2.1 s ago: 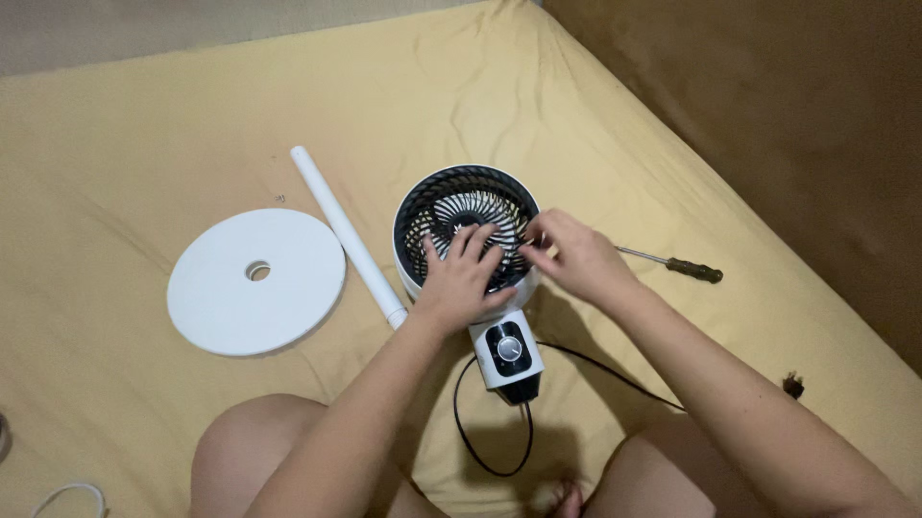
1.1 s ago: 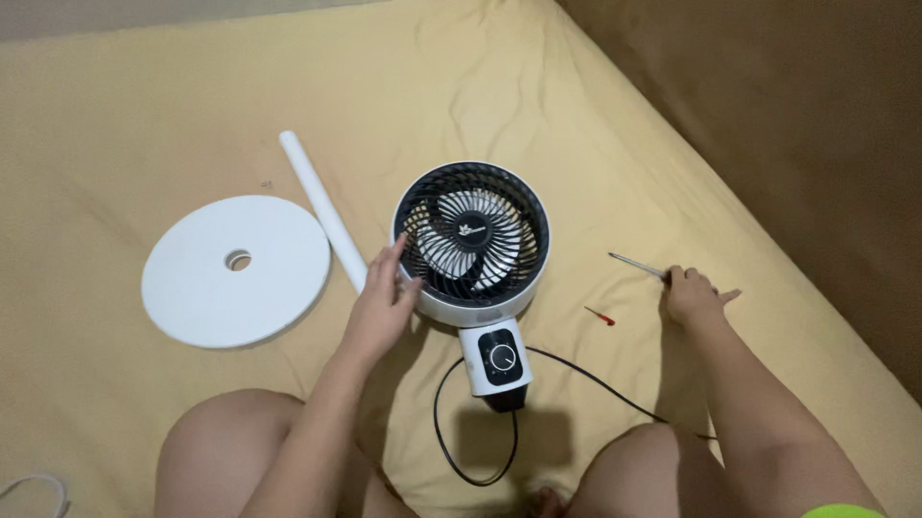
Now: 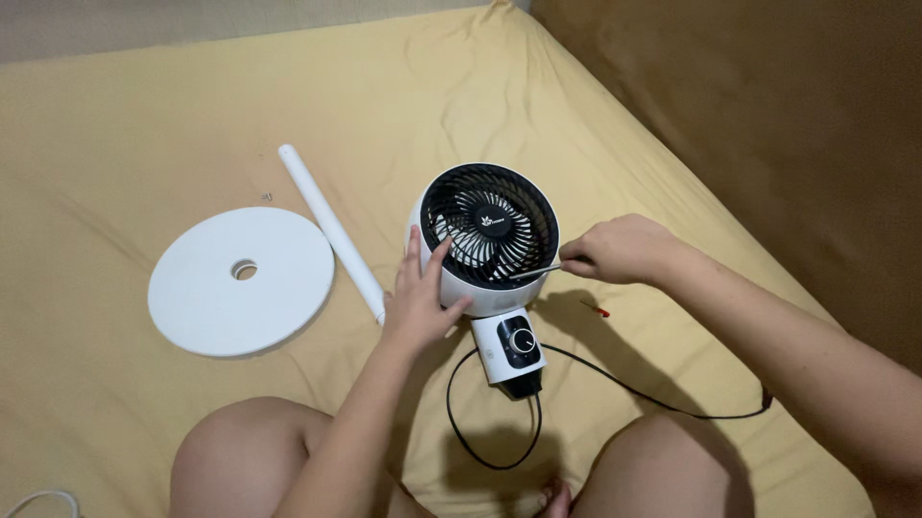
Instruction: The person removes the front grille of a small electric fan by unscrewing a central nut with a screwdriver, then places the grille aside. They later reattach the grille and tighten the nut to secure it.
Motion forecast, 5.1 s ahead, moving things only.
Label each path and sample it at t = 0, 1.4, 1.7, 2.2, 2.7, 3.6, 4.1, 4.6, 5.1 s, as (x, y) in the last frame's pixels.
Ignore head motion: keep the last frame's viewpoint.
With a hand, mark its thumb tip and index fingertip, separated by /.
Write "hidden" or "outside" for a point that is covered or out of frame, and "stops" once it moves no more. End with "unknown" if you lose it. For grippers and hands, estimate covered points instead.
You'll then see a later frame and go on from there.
white electric fan body: (490, 285) (491, 287) (490, 287) (492, 296) (488, 291) (484, 292) (482, 288) (486, 300) (486, 303)
black round fan grille: (490, 226) (482, 230) (487, 231) (485, 240) (476, 237) (473, 238) (467, 235) (465, 247) (463, 253)
large screwdriver with olive handle: (568, 265) (537, 310) (538, 320) (611, 247) (692, 328) (703, 328) stops
left hand: (469, 303)/(444, 240) (479, 297)/(425, 240) (480, 302)/(424, 243) (476, 305)/(437, 251) (483, 307)/(485, 259) (487, 252)/(476, 205) (509, 279)/(504, 253) (524, 294)/(501, 253) (523, 308)/(499, 263)
right hand: (562, 269)/(572, 269) (530, 309)/(533, 313) (538, 318)/(543, 341) (605, 232)/(607, 263) (684, 335)/(692, 333) (528, 278)/(530, 266) (531, 269)/(527, 263) (533, 267)/(522, 255) (542, 279)/(554, 253)

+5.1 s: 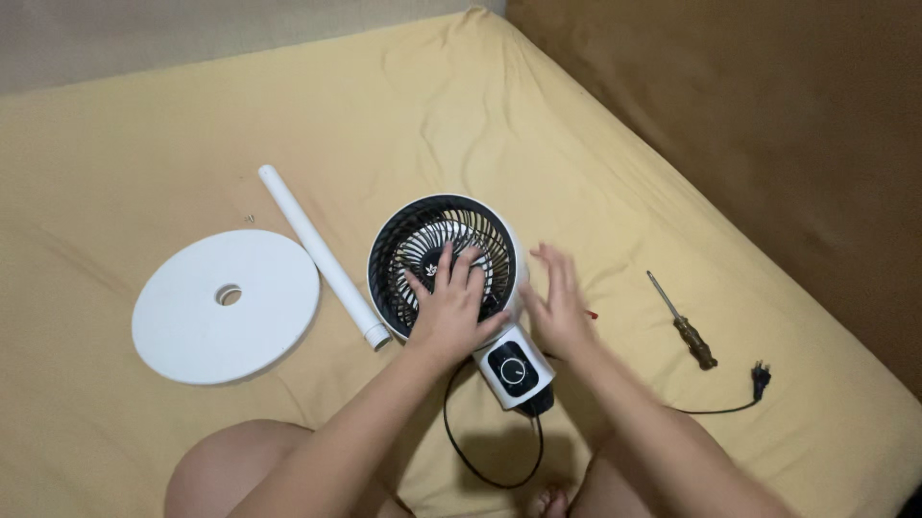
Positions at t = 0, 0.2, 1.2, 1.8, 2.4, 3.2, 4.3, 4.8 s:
white electric fan body: (467, 315) (468, 314) (461, 300) (463, 305) (460, 300) stops
black round fan grille: (441, 266) (442, 265) (434, 248) (432, 253) (424, 248) stops
left hand: (505, 318)/(477, 273) (499, 318)/(475, 275) (490, 281)/(464, 238) (487, 280)/(459, 241) (480, 284)/(452, 242) (451, 298)/(431, 247) (465, 304)/(446, 255) (465, 300)/(446, 258)
right hand: (521, 287)/(531, 260) (488, 351)/(532, 293) (493, 246)/(510, 214) (483, 341)/(485, 301) (491, 340)/(491, 296) (489, 346)/(486, 299) (477, 254)/(479, 247) (477, 275)/(477, 262)

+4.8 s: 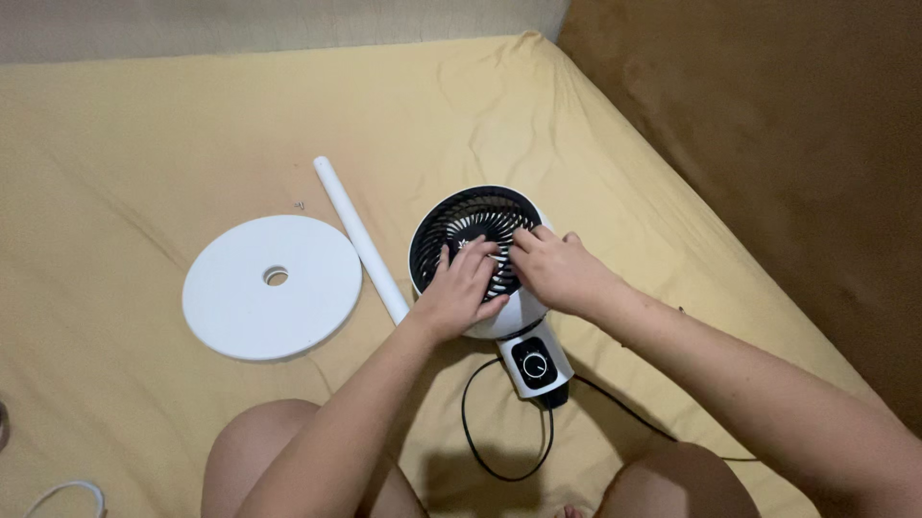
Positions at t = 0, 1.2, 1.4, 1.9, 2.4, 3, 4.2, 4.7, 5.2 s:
white electric fan body: (498, 305) (487, 286) (492, 287) (499, 279) (513, 284) (523, 280) (508, 281) stops
black round fan grille: (477, 245) (462, 217) (472, 218) (483, 221) (507, 237) (522, 234) (496, 237) stops
large screwdriver with olive handle: (720, 360) (720, 360) (720, 360) (698, 331) (666, 207) (613, 154) (629, 241) (598, 240) (594, 253)
left hand: (508, 301)/(494, 259) (476, 244)/(470, 224) (486, 242)/(477, 225) (514, 260)/(499, 230) (547, 308)/(534, 268) (565, 300)/(552, 273) (519, 274)/(516, 227) (531, 303)/(532, 244) (529, 304)/(527, 252)
right hand: (523, 277)/(525, 266) (477, 315)/(491, 259) (482, 318)/(495, 264) (685, 331)/(702, 320) (662, 220)/(639, 211) (606, 168)/(578, 181) (607, 261)/(589, 260) (578, 256)/(560, 261) (568, 268)/(570, 268)

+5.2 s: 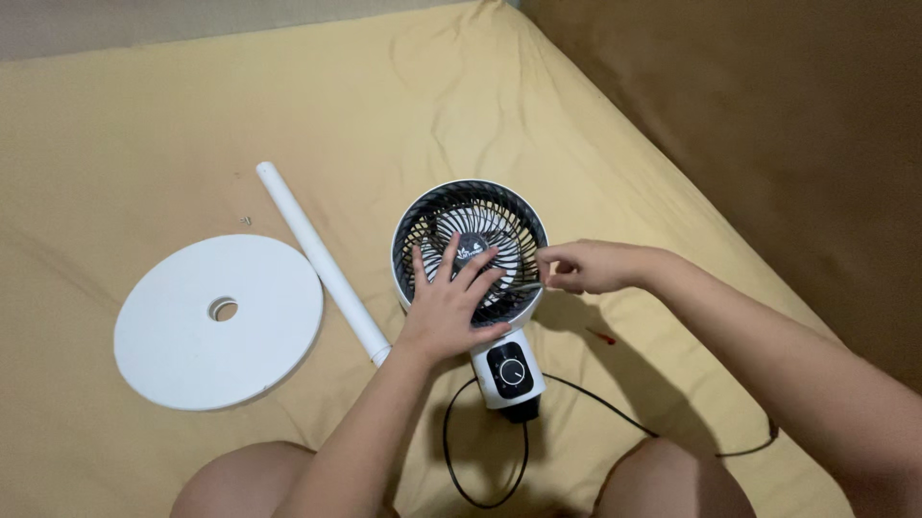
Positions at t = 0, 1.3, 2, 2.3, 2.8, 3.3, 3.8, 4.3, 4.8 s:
black round fan grille: (470, 253) (475, 261) (489, 255) (489, 254) (488, 246) stops
large screwdriver with olive handle: (576, 276) (577, 299) (588, 298) (588, 298) (602, 300) (582, 324) (560, 315) (645, 312) (675, 356)
left hand: (507, 332)/(502, 274) (439, 300)/(392, 267) (433, 299)/(402, 257) stops
right hand: (547, 288)/(550, 287) (544, 299)/(552, 292) (560, 296)/(556, 293) (558, 293)/(564, 297) (543, 312)/(561, 318) (545, 322)/(549, 318) (534, 315)/(540, 318) (633, 310)/(628, 319) (610, 331)/(613, 320)

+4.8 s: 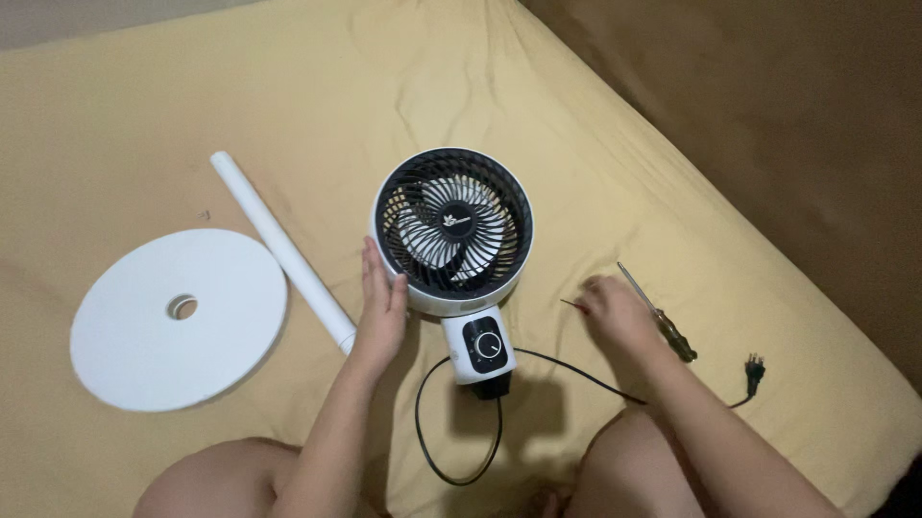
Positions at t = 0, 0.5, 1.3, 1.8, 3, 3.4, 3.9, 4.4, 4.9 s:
black round fan grille: (454, 222) (455, 219) (460, 222) (450, 227) (447, 232) (438, 225) stops
small red screwdriver: (576, 305) (582, 292) (490, 288) (603, 310) stops
left hand: (405, 273)/(369, 237) (403, 271)/(368, 235) (413, 275)/(380, 234) (437, 295)/(448, 285) (442, 305)/(448, 294) (447, 305)/(440, 286) (438, 303)/(434, 283) (438, 295)/(430, 275) (440, 293)/(432, 273)
right hand: (590, 295)/(592, 284) (581, 294)/(581, 291) (498, 292)/(501, 288) (605, 308)/(606, 305) (457, 345)/(495, 305) (461, 344)/(511, 294) (448, 315)/(455, 285) (449, 312)/(452, 290) (449, 303)/(461, 282)

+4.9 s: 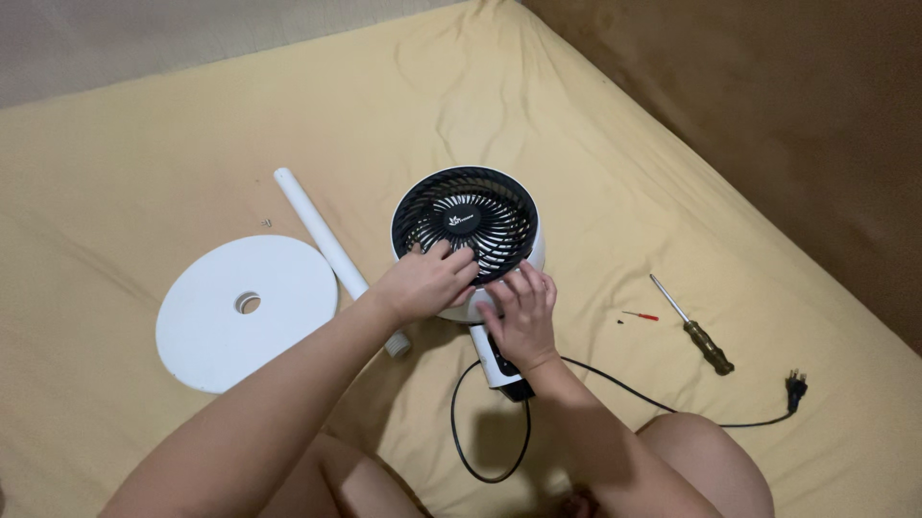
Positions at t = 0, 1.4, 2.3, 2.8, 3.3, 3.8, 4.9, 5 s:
black round fan grille: (465, 223) (478, 215) (475, 200) (478, 199) (478, 197) (497, 186) (474, 217) (474, 216)
left hand: (471, 293)/(464, 274) (423, 262)/(380, 231) (461, 246)/(410, 236) (462, 250)/(410, 243) (454, 255)/(410, 247) (464, 258)/(416, 237) (416, 220)/(404, 223) (413, 222)/(403, 223)
right hand: (480, 304)/(492, 284) (491, 265)/(468, 256) (469, 245)/(446, 217) (482, 246)/(454, 227) (487, 241)/(458, 211) (502, 236)/(490, 209) (524, 230)/(539, 202) (547, 219)/(555, 216)

